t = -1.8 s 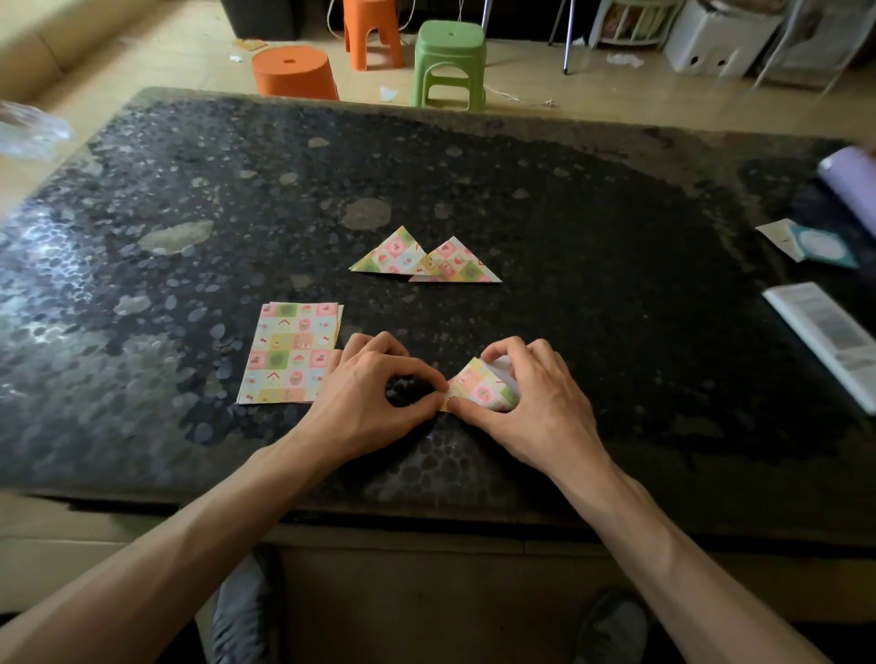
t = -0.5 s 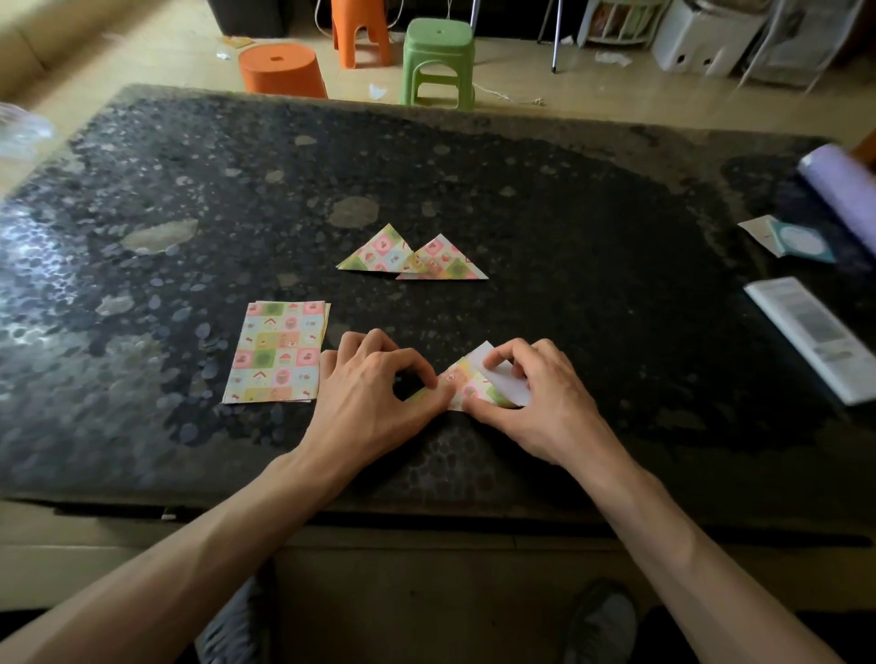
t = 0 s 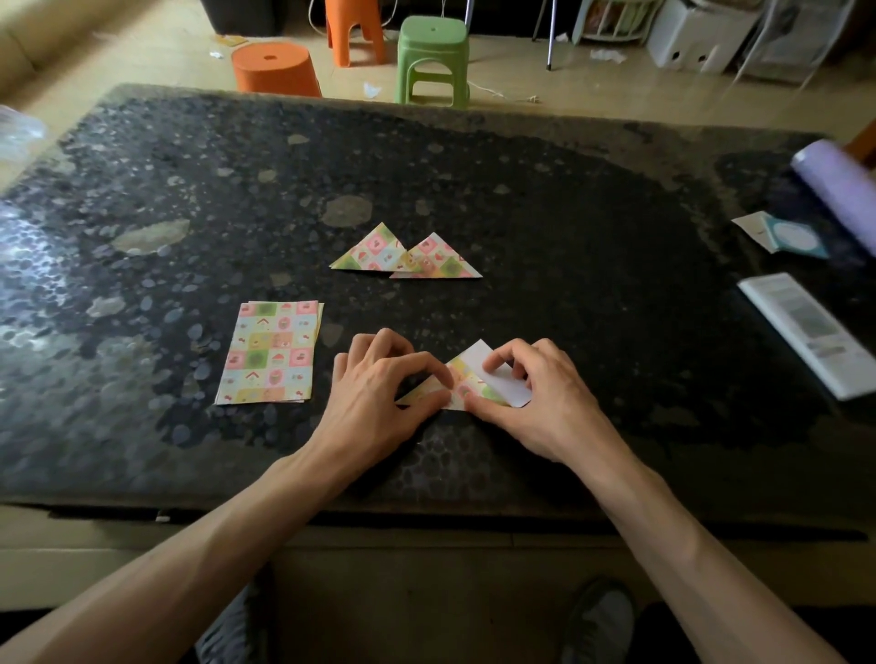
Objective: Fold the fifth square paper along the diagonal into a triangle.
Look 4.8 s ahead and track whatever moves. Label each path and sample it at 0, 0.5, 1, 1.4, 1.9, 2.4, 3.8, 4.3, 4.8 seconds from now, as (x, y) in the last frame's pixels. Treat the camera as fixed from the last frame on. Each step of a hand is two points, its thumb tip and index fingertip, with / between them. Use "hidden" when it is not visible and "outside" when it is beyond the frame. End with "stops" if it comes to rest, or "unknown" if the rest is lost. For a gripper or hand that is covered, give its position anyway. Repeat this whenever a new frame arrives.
pastel patterned origami paper: (472, 379) (475, 381) (474, 381) (471, 380) (465, 379) (472, 382) (465, 386) (447, 380) (445, 377)
left hand: (452, 391)/(448, 376) (451, 390)/(451, 375) (442, 393)/(447, 375) (417, 396)/(425, 371) (414, 394)/(424, 369) (402, 395)/(410, 369) (404, 368)/(425, 360) (430, 379)/(440, 367) (426, 406)/(437, 391)
right hand: (464, 396)/(488, 363) (480, 400)/(500, 366) (509, 408)/(505, 368) (483, 388)/(503, 363) (444, 399)/(484, 343) (505, 410)/(502, 347) (482, 447)/(469, 379) (472, 417)/(469, 410) (449, 434)/(447, 431)

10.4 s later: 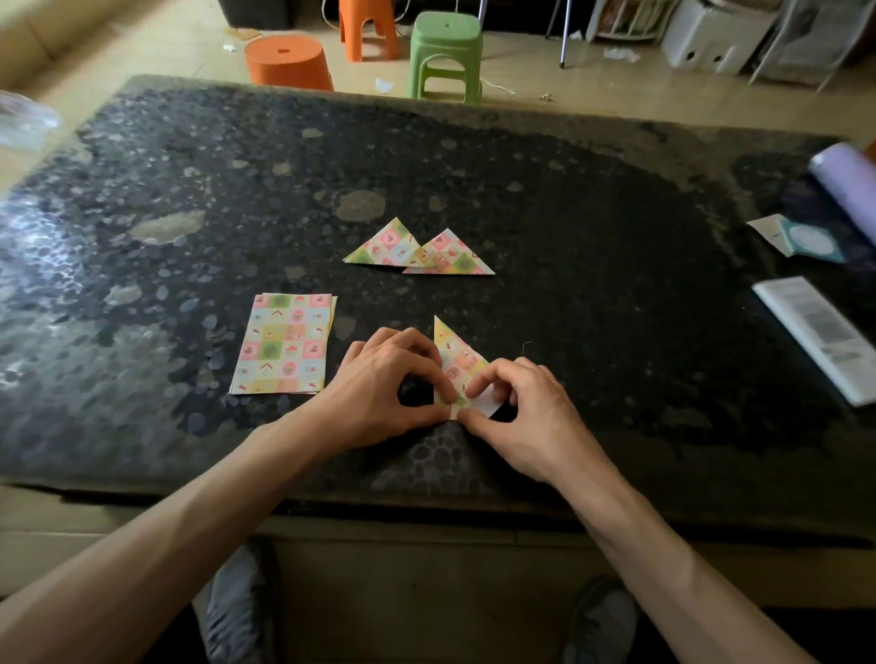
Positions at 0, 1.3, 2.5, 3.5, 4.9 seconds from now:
pastel patterned origami paper: (460, 374) (460, 373) (467, 392) (459, 389) (459, 375)
left hand: (453, 411)/(453, 396) (451, 395)/(438, 346) (428, 377)/(457, 311) (426, 406)/(438, 406) (433, 412)/(439, 403)
right hand: (457, 413)/(472, 393) (490, 386)/(494, 353) (471, 377)/(481, 341) (447, 456)/(443, 413) (473, 426)/(471, 407)

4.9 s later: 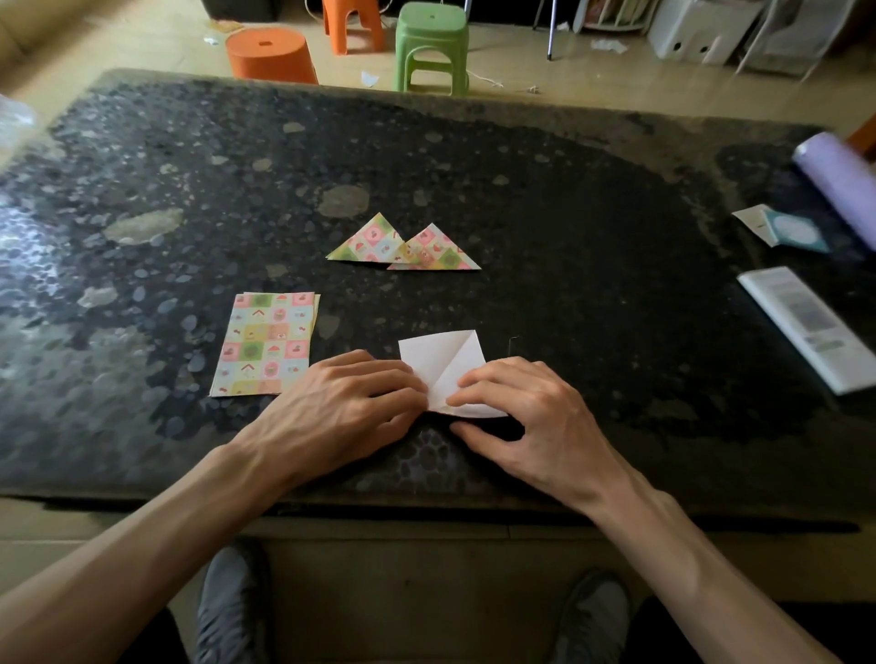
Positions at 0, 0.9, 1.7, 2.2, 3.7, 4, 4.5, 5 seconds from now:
left hand: (418, 410)/(424, 400) (423, 399)/(416, 395) (431, 388)/(412, 391) (431, 388)/(411, 390) (430, 394)/(406, 378) (422, 394)/(410, 376) stops
right hand: (459, 423)/(456, 404) (440, 390)/(439, 396) (462, 376)/(482, 384) (461, 378)/(480, 387) (425, 396)/(467, 378) (423, 395)/(467, 376) (432, 390)/(465, 379) (459, 376)/(475, 387)

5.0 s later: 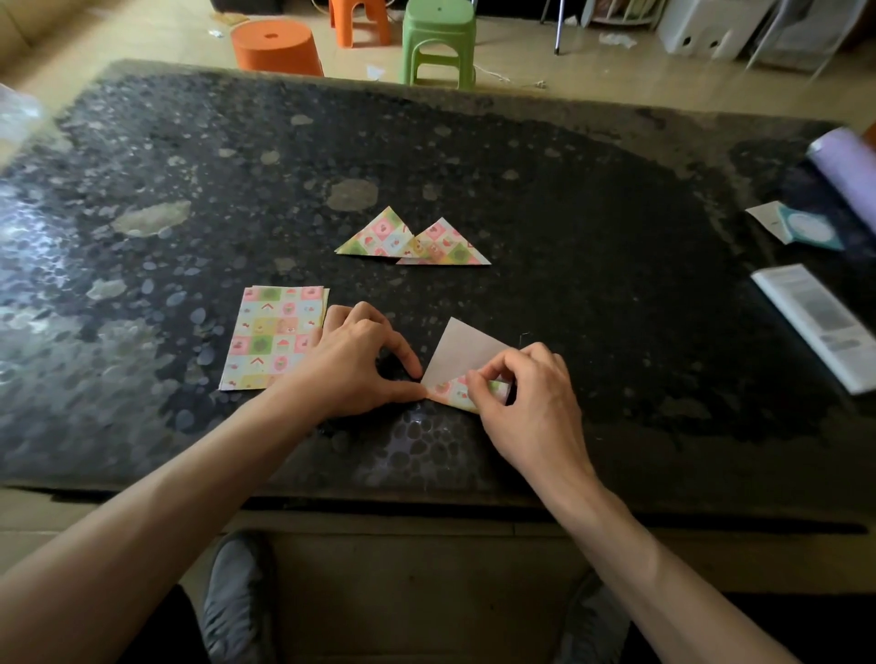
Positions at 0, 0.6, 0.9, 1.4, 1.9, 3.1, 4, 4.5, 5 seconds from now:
pastel patterned origami paper: (463, 364) (462, 366) (462, 366) (464, 367) (467, 368) (469, 375) (475, 372) (495, 360) (475, 376)
left hand: (430, 393)/(422, 373) (444, 387)/(421, 375) (446, 389)/(419, 376) (445, 389)/(419, 373) (444, 381)/(449, 376) (469, 402)/(439, 378) (445, 384)/(433, 369) (466, 389)/(460, 345) (435, 386)/(459, 377)
right hand: (471, 372)/(486, 384) (466, 372)/(485, 382) (445, 386)/(484, 376) (443, 395)/(483, 374) (455, 398)/(485, 372) (482, 412)/(493, 372) (500, 377)/(516, 321) (506, 366)/(514, 362) (473, 403)/(491, 330)

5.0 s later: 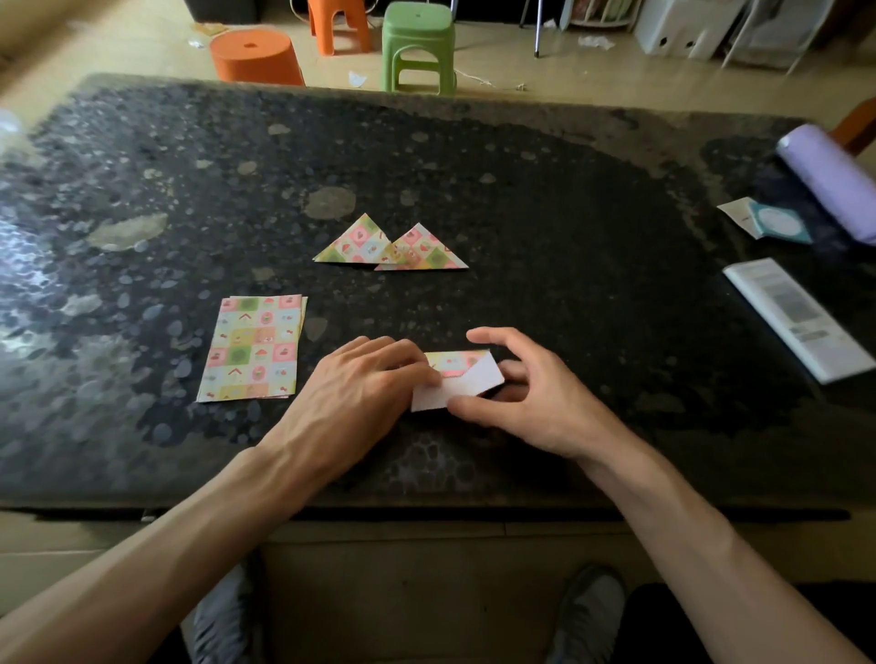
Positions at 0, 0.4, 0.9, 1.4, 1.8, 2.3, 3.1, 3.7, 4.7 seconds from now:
pastel patterned origami paper: (452, 379) (461, 362) (445, 365) (438, 375) (438, 375) (437, 377) (435, 378) (439, 382) (445, 380)
left hand: (413, 390)/(437, 380) (416, 379)/(431, 365) (429, 389)/(439, 380) (441, 389)/(432, 395) (431, 367)/(407, 386) (433, 374)/(404, 387) (430, 369)/(393, 389) (415, 383)/(444, 360) (419, 389)/(442, 365)
right hand: (450, 405)/(467, 332) (492, 381)/(470, 359) (470, 392)/(461, 364) (479, 386)/(472, 380) (467, 370)/(484, 380) (465, 370)/(486, 380) (463, 368)/(482, 376) (464, 365)/(484, 375) (487, 375)/(494, 380)

